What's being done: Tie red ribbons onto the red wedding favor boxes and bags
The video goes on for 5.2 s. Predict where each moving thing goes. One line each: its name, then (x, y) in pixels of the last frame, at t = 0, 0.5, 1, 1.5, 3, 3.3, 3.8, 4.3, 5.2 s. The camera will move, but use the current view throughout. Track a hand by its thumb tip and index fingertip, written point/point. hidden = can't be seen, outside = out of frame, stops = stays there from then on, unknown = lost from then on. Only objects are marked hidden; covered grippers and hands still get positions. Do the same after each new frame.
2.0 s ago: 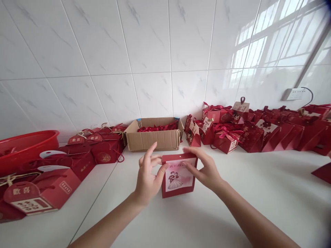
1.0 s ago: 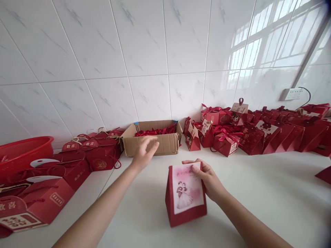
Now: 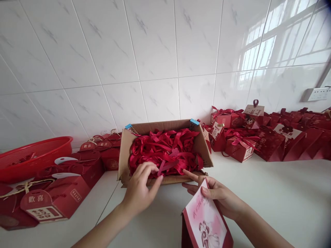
red favor box with pink wedding couple card: (206, 224) (205, 219) (203, 222) (202, 222) (178, 169) (168, 162) stops
cardboard box of red ribbons: (164, 152) (165, 152) (164, 154) (162, 154) (158, 138) stops
short red ribbon strap with gold stud: hidden hidden hidden (157, 136) (161, 155) (179, 163) (172, 202) (164, 208) (178, 213)
left hand: (159, 174)/(159, 170) (156, 173)/(147, 187) (150, 157)/(153, 156) (144, 140)/(144, 139) (153, 157)/(153, 157) (162, 166)/(162, 169) (165, 191)/(163, 186) (166, 200)/(162, 192) (170, 195)/(159, 187)
right hand: (202, 191)/(205, 192) (202, 190)/(205, 191) (201, 191)/(204, 191) (201, 189)/(204, 191) (182, 157)/(183, 155) (181, 148)/(176, 146) (172, 175)/(163, 186) (174, 185)/(164, 196) (174, 180)/(167, 187)

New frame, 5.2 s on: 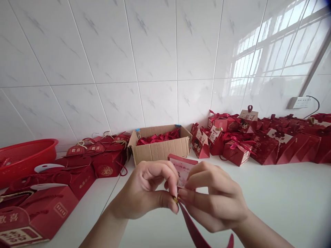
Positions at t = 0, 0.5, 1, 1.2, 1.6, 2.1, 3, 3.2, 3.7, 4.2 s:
red favor box with pink wedding couple card: (183, 171) (183, 171) (183, 170) (181, 172) (182, 173) (184, 177) (181, 181) (182, 180) (179, 188) (174, 185)
short red ribbon strap with gold stud: (198, 236) (171, 227) (173, 183) (173, 183) (173, 182) (178, 179) (180, 183) (181, 181) (189, 190) (182, 174)
left hand: (185, 213)/(171, 203) (167, 206)/(162, 199) (165, 176)/(164, 177) (165, 176)/(163, 177) (165, 175)/(163, 176) (171, 168)/(171, 171) (172, 165)/(179, 170) (171, 166)/(176, 169) (171, 168)/(163, 163) (170, 161)/(165, 164)
right hand: (188, 194)/(182, 203) (193, 164)/(191, 155) (187, 160)/(186, 153) (184, 161)/(185, 157) (183, 165)/(189, 162) (183, 166)/(180, 161) (179, 164)/(183, 168) (178, 165)/(180, 167) (177, 180)/(184, 179) (190, 159)/(192, 153)

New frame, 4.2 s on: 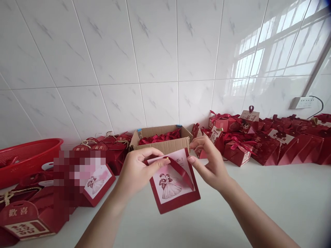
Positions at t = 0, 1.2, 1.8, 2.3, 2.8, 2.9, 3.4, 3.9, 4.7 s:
red favor box with pink wedding couple card: (173, 181) (180, 185) (186, 189) (185, 183) (184, 193) (184, 194) (185, 188) (186, 185) (180, 179)
short red ribbon strap with gold stud: (182, 172) (187, 153) (196, 158) (200, 171) (198, 170) (198, 170) (203, 184) (205, 183) (204, 193)
left hand: (170, 159)/(165, 163) (178, 161)/(172, 166) (185, 176)/(184, 182) (179, 177)/(186, 182) (179, 173)/(178, 169) (180, 173)/(180, 168) (179, 178)/(185, 188) (180, 178)/(187, 176) (186, 189)/(191, 185)
right hand: (188, 158)/(191, 152) (200, 148)/(198, 154) (201, 151)/(196, 148) (197, 169)/(192, 170) (195, 169)/(190, 172) (194, 168)/(190, 171) (200, 185)/(191, 179) (196, 178)/(190, 182) (198, 184)/(189, 192)

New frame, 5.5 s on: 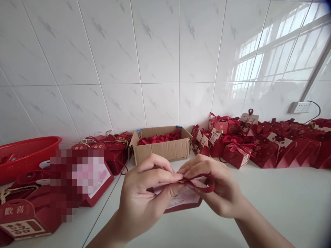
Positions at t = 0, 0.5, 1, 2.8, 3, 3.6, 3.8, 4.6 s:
red favor box with pink wedding couple card: (178, 194) (177, 191) (180, 195) (229, 156) (229, 156) hidden hidden hidden
red favor box with pink wedding couple card: (90, 178) (90, 178) (90, 178) (127, 179) (157, 179) (180, 183) (179, 183) (192, 207)
short red ribbon strap with gold stud: (203, 184) (196, 175) (193, 169) hidden hidden hidden hidden hidden
left hand: (178, 183)/(185, 183) (180, 175)/(183, 177) (181, 172)/(179, 173) (128, 165)/(128, 157) (157, 169)/(158, 160) (171, 168)/(167, 164) (170, 167)/(168, 162) (160, 151)/(157, 140)
right hand: (192, 183)/(185, 183) (190, 178)/(183, 174) (186, 175)/(183, 172) (239, 182)/(235, 179) unknown

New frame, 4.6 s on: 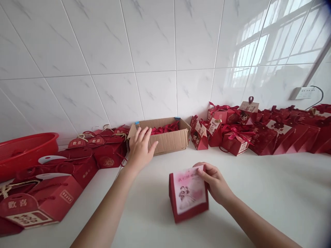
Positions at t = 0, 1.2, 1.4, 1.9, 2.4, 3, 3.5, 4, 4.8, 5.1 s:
red favor box with pink wedding couple card: (189, 194) (206, 206) (205, 205) (203, 209) (201, 207) (201, 209) (201, 210) (201, 209) (197, 204) (198, 206)
cardboard box of red ribbons: (159, 136) (159, 137) (159, 146) (161, 149) (160, 149) (160, 151) (160, 151) (160, 150) (155, 151) (156, 152)
short red ribbon strap with gold stud: hidden hidden hidden hidden hidden hidden hidden hidden (157, 132) (161, 144)
left hand: (156, 142)/(152, 132) (160, 158)/(160, 158) (154, 171)/(160, 171) (159, 151)/(164, 150) (151, 146)/(154, 140) (144, 138)/(146, 136) (157, 146)/(159, 147) (159, 148)/(161, 149) (155, 138)/(154, 139) (151, 137)/(148, 136)
right hand: (196, 167)/(193, 171) (198, 167)/(185, 161) (197, 167)/(185, 160) (193, 173)/(194, 180) (191, 173)/(193, 181) (191, 174)/(193, 181) (191, 174)/(193, 182) (192, 173)/(194, 181) (192, 171)/(192, 178) (192, 172)/(196, 178)

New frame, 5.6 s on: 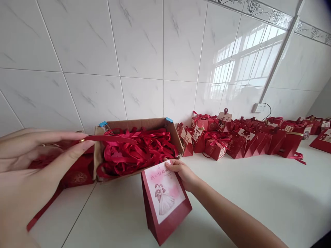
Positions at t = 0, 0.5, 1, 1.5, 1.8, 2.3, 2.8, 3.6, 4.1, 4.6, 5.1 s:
red favor box with pink wedding couple card: (164, 200) (171, 161) (178, 179) (187, 177) (182, 174) (179, 175) (184, 181) (179, 176) (162, 176) (160, 173) (185, 196)
cardboard box of red ribbons: (139, 149) (145, 143) stops
short red ribbon strap with gold stud: (152, 165) (158, 187) (186, 185) (194, 187) (196, 186) (202, 201) (186, 182) (187, 178) (170, 166) (166, 157) (199, 149)
right hand: (165, 164)/(168, 169) (176, 143)/(177, 146) (177, 168)/(171, 165) (178, 164)/(175, 161) (180, 166)/(176, 161) (179, 171)/(176, 169) (183, 164)/(177, 163) (189, 168)/(185, 175) (178, 162)/(184, 162) (176, 163)/(176, 166) (206, 143)/(219, 134)

